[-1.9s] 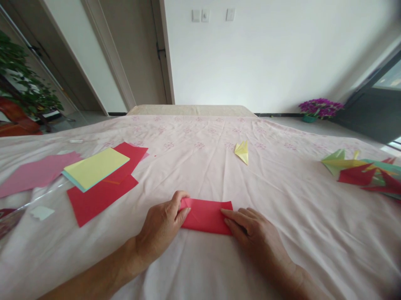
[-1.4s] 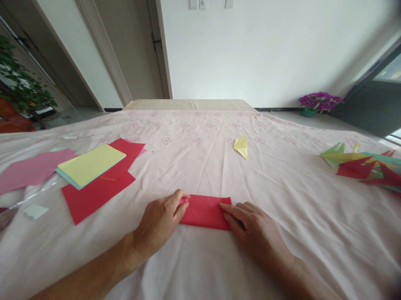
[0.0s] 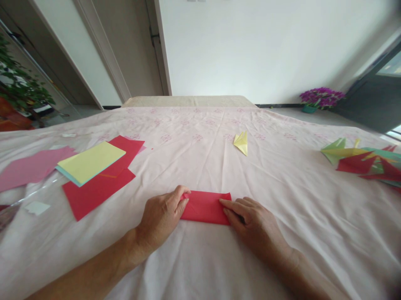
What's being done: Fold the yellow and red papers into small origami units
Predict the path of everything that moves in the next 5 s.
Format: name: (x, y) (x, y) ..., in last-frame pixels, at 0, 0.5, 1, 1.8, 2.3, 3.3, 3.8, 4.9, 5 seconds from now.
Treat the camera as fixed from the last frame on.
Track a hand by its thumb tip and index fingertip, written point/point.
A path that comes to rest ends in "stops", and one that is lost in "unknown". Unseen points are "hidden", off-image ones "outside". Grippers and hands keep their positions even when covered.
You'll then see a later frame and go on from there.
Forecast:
red origami paper: (206, 208) (206, 207) (206, 207) (204, 207) (206, 207) (209, 218) (210, 230) (204, 216) (203, 216)
left hand: (186, 199)/(188, 195) (186, 200)/(185, 200) (184, 201)/(187, 206) (205, 267)/(203, 214) (203, 276)/(213, 221) (194, 226)/(209, 190) (185, 226)/(193, 232) (181, 221)/(176, 234) (180, 221)/(175, 234)
right hand: (227, 209)/(219, 205) (227, 209)/(219, 205) (226, 211)/(221, 207) (221, 213)/(221, 212) (216, 215)/(222, 207) (242, 221)/(226, 213) (249, 223)/(225, 218) (232, 210)/(228, 186) (231, 210)/(224, 190)

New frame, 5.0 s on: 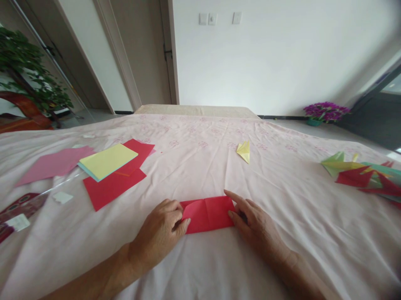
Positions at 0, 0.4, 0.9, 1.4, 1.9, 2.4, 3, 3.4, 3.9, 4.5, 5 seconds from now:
left hand: (186, 218)/(182, 229) (183, 215)/(178, 228) (183, 213)/(179, 227) (181, 214)/(177, 227) (189, 217)/(202, 214) (194, 232)/(212, 221) (200, 266)/(214, 225) (198, 256)/(214, 224) (202, 261)/(212, 223) (194, 243)/(208, 224) (189, 224)/(198, 212)
right hand: (232, 211)/(226, 193) (229, 211)/(219, 204) (227, 209)/(220, 204) (226, 209)/(220, 204) (226, 209)/(219, 204) (226, 209)/(220, 203) (226, 211)/(221, 211) (223, 216)/(218, 209) (217, 224)/(214, 225) (215, 225)/(210, 208) (214, 223)/(210, 205)

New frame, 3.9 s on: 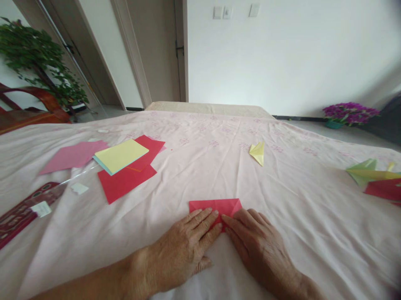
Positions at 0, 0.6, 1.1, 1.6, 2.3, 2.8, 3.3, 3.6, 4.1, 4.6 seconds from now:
red origami paper: (216, 212) (215, 214) (214, 214) (215, 212) (215, 212) (216, 213) (217, 215) (217, 216) (216, 244) (219, 240)
left hand: (213, 266)/(224, 227) (205, 246)/(220, 227) (200, 225)/(209, 213) (209, 239)/(220, 229) (218, 272)/(223, 232) (219, 274)/(230, 238) (192, 286)/(213, 252) (176, 243)/(190, 222) (195, 233)/(205, 221) (188, 226)/(199, 235)
right hand: (230, 228)/(226, 229) (227, 229)/(222, 211) (226, 227)/(222, 207) (226, 227)/(223, 206) (227, 224)/(223, 206) (227, 223)/(229, 211) (246, 219)/(241, 206) (255, 220)/(246, 209) outside/(225, 288) (258, 242)/(241, 226)

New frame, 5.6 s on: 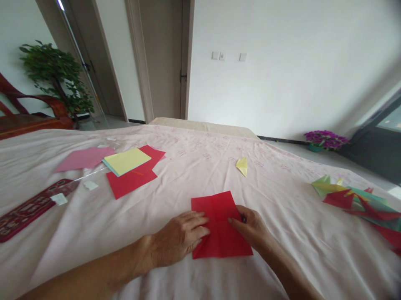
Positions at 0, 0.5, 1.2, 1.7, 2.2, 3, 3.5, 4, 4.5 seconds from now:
left hand: (202, 237)/(210, 234) (199, 237)/(206, 215) (193, 216)/(199, 202) (194, 214)/(199, 198) (193, 212)/(199, 198) (193, 202)/(194, 203) (196, 201)/(203, 197) (199, 207)/(204, 201) (199, 206)/(205, 201)
right hand: (230, 217)/(226, 217) (228, 212)/(219, 207) (225, 212)/(213, 205) (226, 217)/(213, 211) (225, 218)/(211, 209) (225, 218)/(212, 214) (226, 218)/(212, 215) (232, 207)/(225, 205) (233, 211)/(221, 211)

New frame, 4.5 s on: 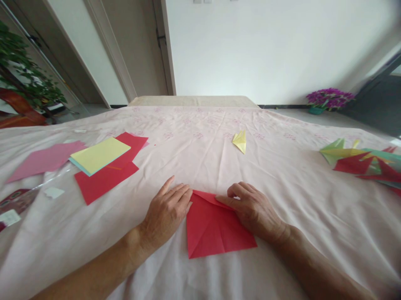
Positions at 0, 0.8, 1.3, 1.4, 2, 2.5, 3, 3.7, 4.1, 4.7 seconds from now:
red origami paper: (216, 223) (215, 223) (214, 223) (214, 223) (214, 224) (211, 224) stops
left hand: (189, 200)/(196, 192) (189, 199)/(195, 193) (187, 200)/(196, 194) (186, 201)/(195, 195) (206, 228)/(204, 195) (201, 220)/(199, 193) (194, 214)/(195, 190) (189, 202)/(190, 181) (179, 192)/(182, 175) (204, 223)/(204, 194)
right hand: (231, 200)/(217, 201) (235, 211)/(215, 204) (232, 210)/(214, 208) (232, 209)/(214, 208) (226, 213)/(224, 220) (218, 207)/(207, 200) stops

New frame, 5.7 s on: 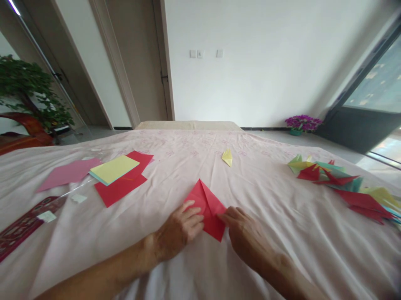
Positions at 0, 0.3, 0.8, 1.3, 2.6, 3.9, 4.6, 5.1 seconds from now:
red origami paper: (206, 208) (206, 209) (188, 212) (189, 196) (188, 196) (187, 197) (188, 198) (184, 199)
left hand: (197, 222)/(203, 222) (180, 195)/(192, 193) (190, 195)/(190, 193) (195, 189)/(195, 192) (201, 195)/(204, 196) (199, 196)/(204, 197) (196, 193)/(200, 193) (185, 190)/(192, 190)
right hand: (233, 228)/(219, 228) (231, 210)/(215, 207) (209, 241)/(191, 217) (225, 206)/(209, 200) (222, 210)/(215, 206) (225, 210)/(216, 206) (221, 210)/(213, 205) (221, 211)/(212, 205)

